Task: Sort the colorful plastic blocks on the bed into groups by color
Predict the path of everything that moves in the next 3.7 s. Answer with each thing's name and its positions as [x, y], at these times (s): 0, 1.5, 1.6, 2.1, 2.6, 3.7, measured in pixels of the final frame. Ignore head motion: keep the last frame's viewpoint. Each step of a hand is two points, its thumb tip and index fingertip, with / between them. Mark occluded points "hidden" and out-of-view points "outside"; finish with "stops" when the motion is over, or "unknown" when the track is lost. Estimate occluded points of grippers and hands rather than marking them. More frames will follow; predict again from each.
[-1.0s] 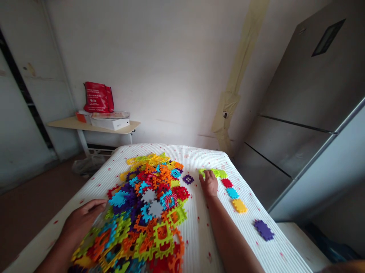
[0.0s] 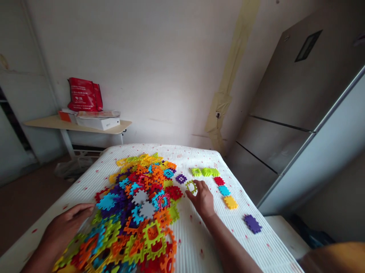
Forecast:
lime green square frame block: [192, 187] [196, 171] [196, 171] [195, 171] [196, 171] [193, 174]
right hand: [189, 191]/[193, 183] [194, 172]/[199, 172] [194, 173]/[198, 173] [194, 173]/[198, 173] [194, 174]/[198, 172] [165, 196]/[164, 192]

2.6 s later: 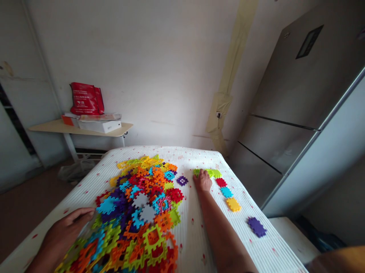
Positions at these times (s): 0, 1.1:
right hand: [196, 175]/[200, 174] [165, 199]/[165, 195]

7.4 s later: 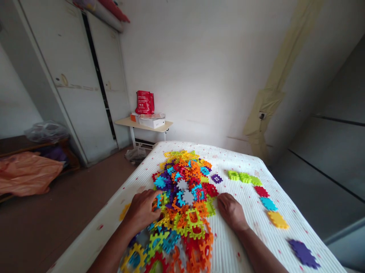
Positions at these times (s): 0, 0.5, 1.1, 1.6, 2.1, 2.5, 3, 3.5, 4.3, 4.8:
lime green square frame block: [193, 217] [193, 217] [199, 212] [199, 213] [235, 194] [238, 197] [233, 174] stops
lime green open frame block: [161, 200] [165, 194] [183, 193] stops
left hand: [155, 209]/[162, 193] [161, 198]/[165, 187] [179, 194]/[180, 183] [177, 197]/[178, 183] [176, 197]/[177, 186] stops
right hand: [220, 200]/[217, 202] [219, 202]/[215, 202] [199, 219]/[195, 203] [197, 223]/[196, 202] [231, 196]/[234, 184] [237, 200]/[240, 193] [233, 177]/[239, 174] [231, 173]/[236, 174] [208, 195]/[209, 184] [216, 189]/[216, 182]

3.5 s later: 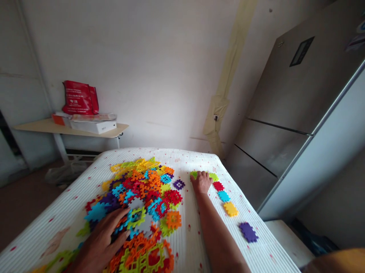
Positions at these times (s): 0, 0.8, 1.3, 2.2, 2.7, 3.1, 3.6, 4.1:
lime green solid block: [165, 188] [165, 188] [165, 188] [172, 181] [201, 195] [204, 198] [212, 188] [215, 175]
red square block: [173, 198] [173, 198] [181, 196] [183, 198] stops
right hand: [193, 176]/[198, 176] [170, 207]/[171, 193] [179, 198]/[179, 190] [170, 184]/[173, 173] [203, 201]/[201, 187] [207, 205]/[206, 196] [212, 193]/[213, 188] [215, 176]/[217, 176]

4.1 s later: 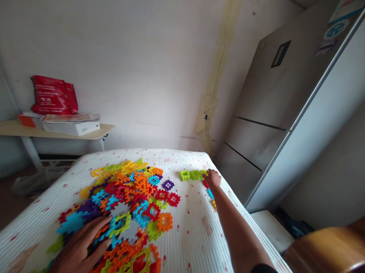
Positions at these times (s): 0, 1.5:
right hand: [204, 174]/[207, 174] [193, 175]/[199, 172]

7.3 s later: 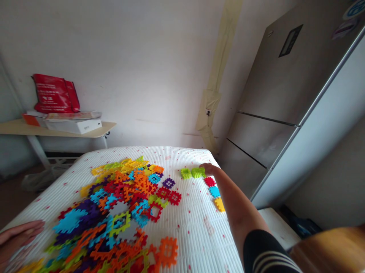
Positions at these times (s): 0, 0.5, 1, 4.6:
right hand: [201, 168]/[202, 165] [208, 174]/[201, 168] [208, 173]/[199, 163] [184, 173]/[188, 171]

